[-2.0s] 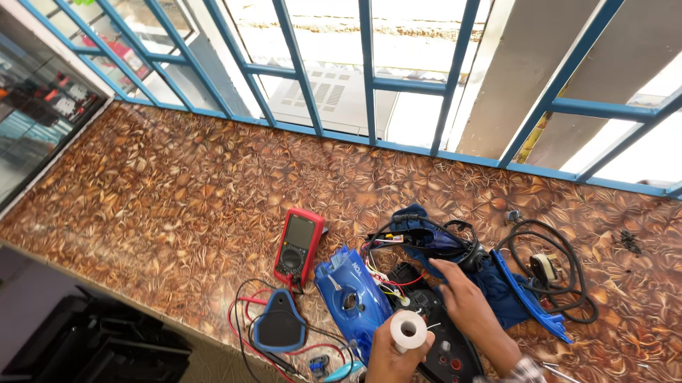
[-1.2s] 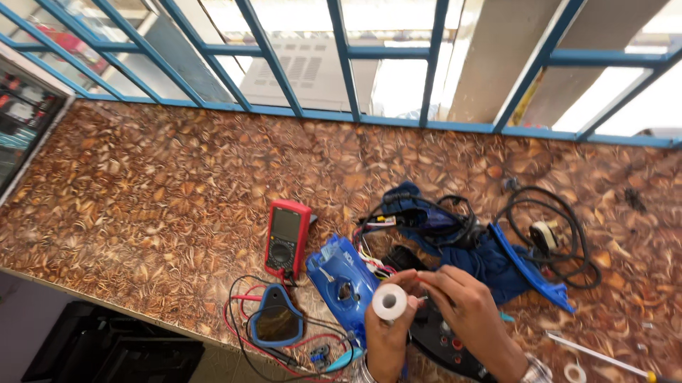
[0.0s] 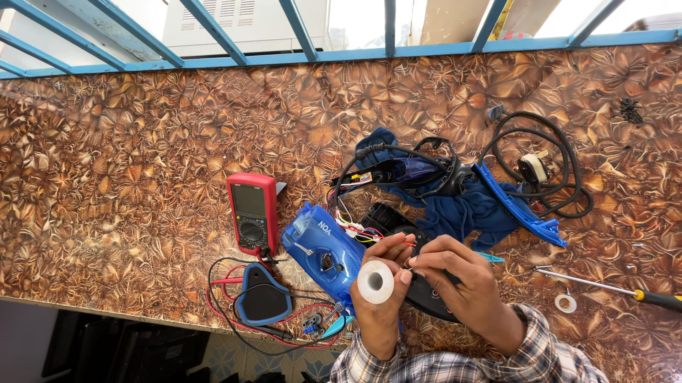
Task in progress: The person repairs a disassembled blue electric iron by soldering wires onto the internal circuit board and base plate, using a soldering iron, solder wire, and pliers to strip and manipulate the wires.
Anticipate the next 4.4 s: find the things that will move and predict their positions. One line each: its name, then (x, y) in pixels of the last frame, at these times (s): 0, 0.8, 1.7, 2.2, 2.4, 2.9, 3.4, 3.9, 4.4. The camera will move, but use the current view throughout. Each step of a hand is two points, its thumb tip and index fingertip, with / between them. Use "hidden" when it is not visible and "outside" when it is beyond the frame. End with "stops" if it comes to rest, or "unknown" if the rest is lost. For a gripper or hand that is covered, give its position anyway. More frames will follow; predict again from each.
white spool of solder wire: (375, 281) (372, 286) (363, 287) (366, 285) (371, 288) (369, 294) (364, 295) stops
soldering iron with black handle: hidden hidden outside outside outside (529, 295) (511, 290) stops
thin red wire: (406, 245) (404, 248) (392, 241) (399, 244) (402, 248) (396, 252) (391, 254) stops
left hand: (407, 269)/(406, 275) (404, 269)/(401, 278) (397, 273)/(389, 281) (396, 269)/(390, 271) (398, 269)/(389, 277) (397, 273)/(393, 285) (393, 274)/(388, 284) stops
right hand: (418, 274)/(413, 265) (441, 247)/(437, 243) outside outside unknown

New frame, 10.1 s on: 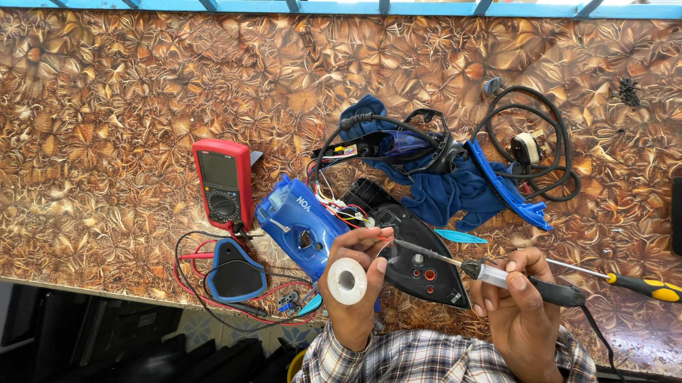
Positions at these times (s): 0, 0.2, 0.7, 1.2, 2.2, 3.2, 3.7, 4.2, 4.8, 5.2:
white spool of solder wire: (346, 280) (346, 280) (345, 276) (329, 264) hidden (498, 313) (502, 297) stops
soldering iron with black handle: (497, 277) (498, 277) (579, 266) outside outside outside hidden hidden hidden hidden
orange-handled needle-nose pliers: hidden hidden hidden outside outside outside outside (583, 248) (540, 236) (491, 253)
thin red wire: (382, 236) (382, 237) (387, 236) (396, 233) hidden (376, 196) stops
right hand: (512, 276)/(512, 275) (514, 276)/(512, 275) (607, 273)/(594, 271) outside outside unknown

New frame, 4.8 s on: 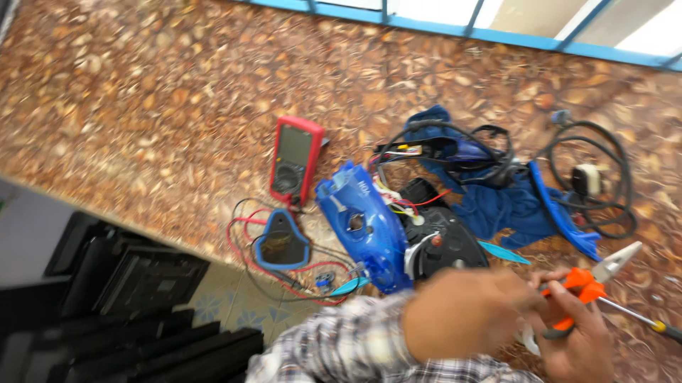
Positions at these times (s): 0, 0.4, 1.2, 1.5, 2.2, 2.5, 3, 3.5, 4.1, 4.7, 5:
orange-handled needle-nose pliers: (581, 285) (524, 292) (445, 247) (455, 253) (451, 264) (450, 258) (434, 228) (440, 220) (443, 229) stops
thin red wire: (429, 201) (429, 200) (426, 195) (419, 187) (419, 185) (419, 185) hidden hidden hidden hidden hidden
left hand: (532, 327)/(540, 305) (454, 208)/(438, 192) (436, 211)/(450, 209) (432, 212)/(453, 206) (440, 217)/(452, 211) (436, 215)/(443, 209) (429, 188)/(444, 193) (437, 194)/(445, 206) (426, 195)/(430, 213) (426, 194)/(429, 216) (432, 192)/(436, 211)
right hand: (560, 288)/(554, 281) (515, 294)/(508, 274) (457, 222)/(467, 194) (463, 209)/(474, 188) (459, 215)/(461, 210) (453, 210)/(462, 212) (447, 205)/(438, 202) (431, 235)/(424, 211) (450, 193)/(448, 174) (449, 194)/(447, 187) (446, 212)/(435, 201)

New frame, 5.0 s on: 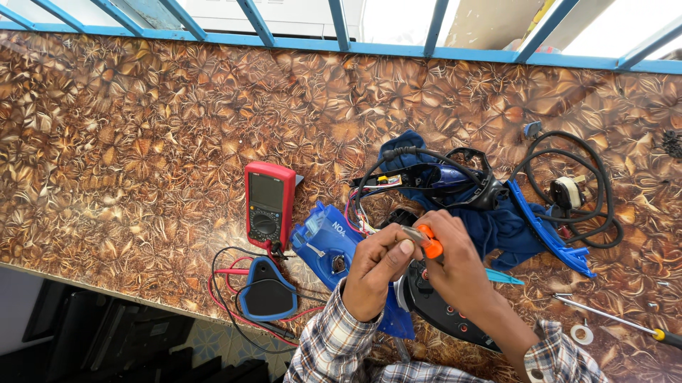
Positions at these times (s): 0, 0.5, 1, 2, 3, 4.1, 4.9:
orange-handled needle-nose pliers: (428, 242) (432, 234) (436, 240) (424, 237) (465, 224) (460, 238) (456, 246)
thin red wire: hidden (411, 242) hidden hidden (429, 244) (432, 241) hidden
left hand: (411, 243)/(418, 259) (403, 242)/(412, 258) (407, 248)/(421, 243) (408, 236)/(417, 248) (415, 243)/(429, 240) (425, 245)/(435, 246) (427, 257)/(438, 251)
right hand: (430, 250)/(417, 241) (422, 272)/(413, 255) (435, 231)/(430, 208) (415, 246)/(410, 245) (452, 247)/(437, 213) (451, 236)/(444, 215) (455, 229)/(448, 211)

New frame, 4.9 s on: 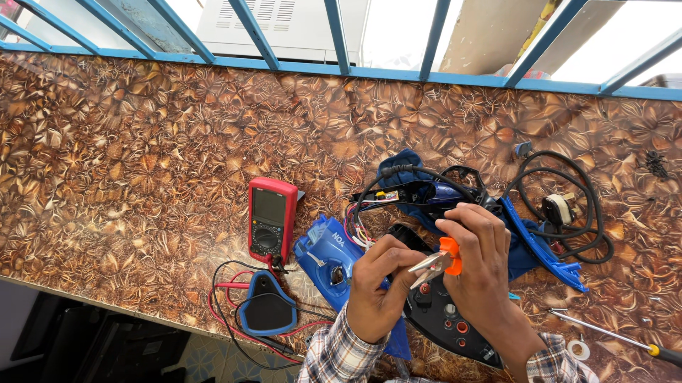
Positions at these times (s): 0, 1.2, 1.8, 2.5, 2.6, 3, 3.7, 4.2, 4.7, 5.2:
orange-handled needle-nose pliers: (448, 257) (432, 252) (436, 243) (434, 252) (429, 249) (440, 233) (465, 236) (490, 245) stops
thin red wire: hidden hidden hidden hidden hidden (417, 238) (418, 254) (429, 262) stops
left hand: (419, 266)/(429, 261) (417, 247)/(420, 258) (407, 252)/(420, 266) (418, 259)/(427, 267) (414, 253)/(423, 264) (401, 248)/(414, 260) (415, 255)/(421, 251) (427, 261)/(428, 256) (425, 262)/(418, 257) (423, 261)/(422, 260)
right hand: (447, 241)/(440, 224) (419, 264)/(410, 257) (434, 249)/(420, 225) (427, 236)/(428, 245) (417, 244)/(421, 255) (423, 272)/(426, 251) (473, 257)/(474, 230) (445, 262)/(431, 253) (437, 265)/(432, 264) (435, 263)/(430, 263)

